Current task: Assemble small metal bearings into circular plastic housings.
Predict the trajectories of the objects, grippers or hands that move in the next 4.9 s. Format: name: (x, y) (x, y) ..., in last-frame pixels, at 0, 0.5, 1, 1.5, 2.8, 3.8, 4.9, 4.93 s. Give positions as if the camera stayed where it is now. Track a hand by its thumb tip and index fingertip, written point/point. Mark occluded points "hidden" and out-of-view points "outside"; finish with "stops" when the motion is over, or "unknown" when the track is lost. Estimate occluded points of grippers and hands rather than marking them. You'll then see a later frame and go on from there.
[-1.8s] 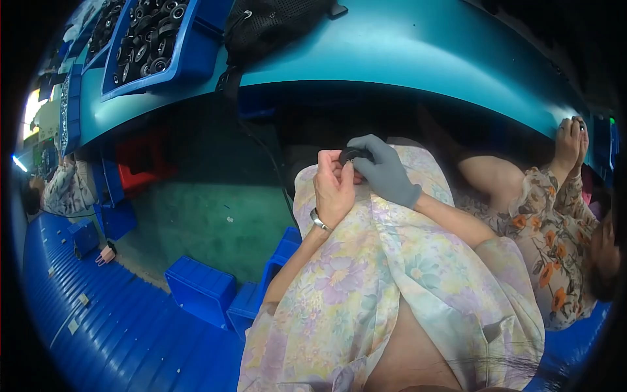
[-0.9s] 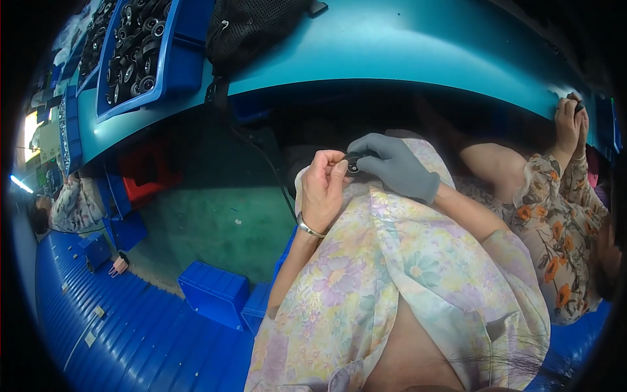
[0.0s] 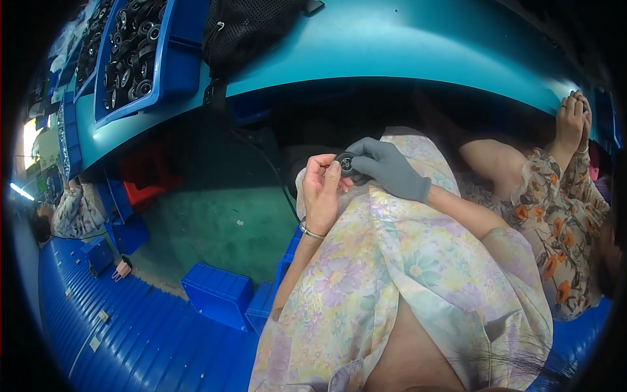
left hand: (335, 163)/(336, 157) (336, 168)/(337, 158) (339, 168)/(331, 157) (335, 167)/(330, 155) (335, 173)/(342, 159) (336, 171)/(338, 161) (353, 170)/(335, 150) (351, 169)/(333, 150)
right hand: (354, 163)/(348, 158) (354, 170)/(348, 169) (355, 163)/(350, 165) (351, 168)/(346, 161) (349, 180)/(342, 148) (352, 178)/(345, 148) (360, 152)/(352, 158) (361, 149)/(352, 154)

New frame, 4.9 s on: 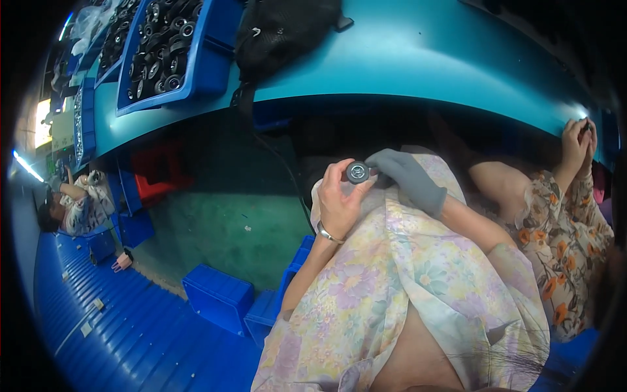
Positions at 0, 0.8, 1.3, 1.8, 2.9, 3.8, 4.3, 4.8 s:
black ring housing: hidden hidden hidden hidden (464, 111) (444, 157) (426, 159) (420, 169)
shiny metal bearing hub: hidden hidden hidden (495, 65) (479, 133) (484, 185) (462, 164) (453, 165)
left hand: (369, 183)/(354, 164) (338, 124)/(339, 125) (368, 155)/(366, 149) (451, 84)/(461, 73) (462, 127)/(464, 92) (429, 160)/(441, 143) (405, 165)/(424, 158) (410, 193)/(415, 166)
right hand: (380, 165)/(371, 169) (423, 79)/(423, 73) outside (493, 67)/(495, 68) (478, 139)/(476, 108) (484, 189)/(485, 170) (467, 165)/(463, 153) (455, 168)/(451, 156)

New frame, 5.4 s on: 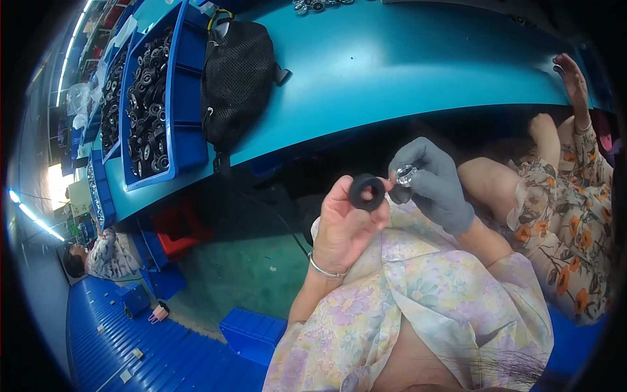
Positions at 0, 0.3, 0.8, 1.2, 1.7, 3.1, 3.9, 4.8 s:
black ring housing: (366, 192) (367, 192) (371, 223) (372, 228) (367, 227) (364, 214) (345, 208) (341, 208)
shiny metal bearing hub: (406, 175) (401, 182) (401, 217) (395, 227) (390, 225) (364, 213) (354, 212) (348, 210)
left hand: (373, 219)/(365, 194) (379, 203)/(354, 176) (383, 230)/(367, 207) (382, 232)/(370, 210) (378, 234)/(365, 205) (373, 227)/(359, 197) (350, 225)/(340, 194) (355, 221)/(330, 190)
right hand: (407, 177)/(401, 166) (400, 187)/(396, 173) (401, 224)/(398, 208) (400, 235)/(390, 215) (391, 233)/(384, 207) (373, 212)/(356, 198) (357, 222)/(359, 204) (354, 215)/(361, 211)

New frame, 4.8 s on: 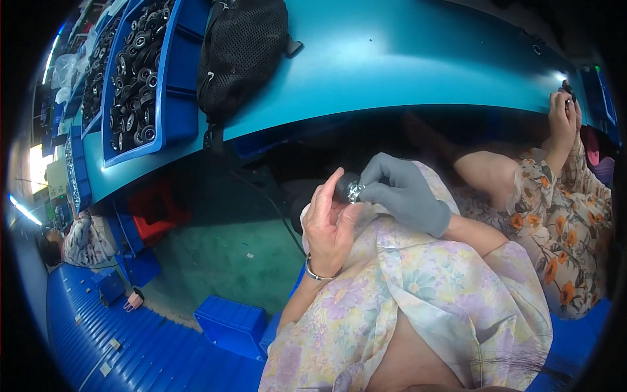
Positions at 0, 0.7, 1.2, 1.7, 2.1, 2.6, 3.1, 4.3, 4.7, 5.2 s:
black ring housing: (348, 188) (359, 198) (342, 175) (349, 176) (355, 185) (353, 169) (361, 181) (371, 217) (358, 215) (363, 217)
shiny metal bearing hub: (355, 191) (359, 202) (340, 176) (347, 177) (354, 188) (356, 186) (358, 185) (371, 217) (363, 215) (363, 217)
left hand: (361, 203)/(336, 169) (354, 211)/(347, 185) (337, 182)/(333, 169) (341, 182)/(339, 173) (349, 193)/(342, 177) (352, 179)/(347, 172) (351, 185)/(348, 175) (359, 221)/(375, 204) (366, 231)/(349, 200) (377, 228)/(346, 195)
right hand: (362, 196)/(368, 193) (363, 208)/(359, 190) (343, 174)/(345, 171) (348, 179)/(346, 174) (360, 188)/(354, 177) (359, 169)/(355, 165) (366, 182)/(360, 170) (371, 236)/(364, 209) (370, 228)/(363, 195) (373, 210)/(358, 215)

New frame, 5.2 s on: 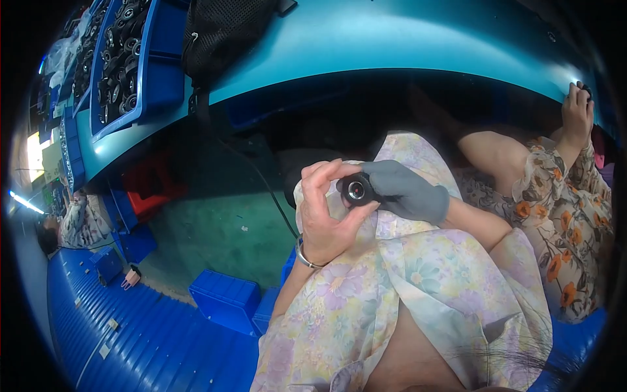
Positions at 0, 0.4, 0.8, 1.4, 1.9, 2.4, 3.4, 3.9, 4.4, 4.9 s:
black ring housing: (357, 189) (362, 196) (363, 194) (366, 194) (361, 184) (349, 202) (339, 182) (334, 166) (333, 150) hidden
shiny metal bearing hub: (357, 189) (362, 197) (363, 194) (367, 195) (355, 185) (349, 202) (339, 182) (333, 167) (333, 150) hidden
left hand: (372, 203)/(338, 164) (379, 210)/(339, 169) (378, 206)/(342, 167) (375, 202)/(349, 166) (369, 201)/(356, 168) (328, 216)/(360, 176) (313, 188)/(347, 171) (320, 168)/(335, 159) (322, 152)/(335, 148) (296, 97)/(298, 93)
right hand: (368, 182)/(352, 188) (368, 185)/(347, 191) (371, 182)/(347, 192) (373, 183)/(349, 187) (374, 180)/(352, 176) (354, 220)/(337, 174) (344, 200)/(335, 168) (337, 181)/(332, 152) (338, 166)/(331, 133) (360, 153)/(356, 125)

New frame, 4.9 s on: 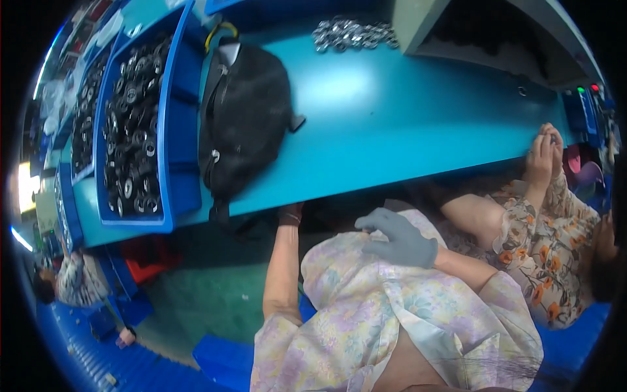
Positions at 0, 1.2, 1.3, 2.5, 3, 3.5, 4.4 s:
left hand: (294, 182)/(295, 177) (351, 230)/(348, 222) (351, 230)/(348, 222) (390, 225)/(395, 219) (393, 224)/(393, 207) (393, 238)/(401, 201) (380, 218)/(399, 192)
right hand: (367, 250)/(362, 226) (434, 25)/(429, 13) (434, 25)/(430, 13) (410, 222)/(402, 205) (414, 229)/(413, 208) (405, 244)/(420, 214) (394, 239)/(401, 200)

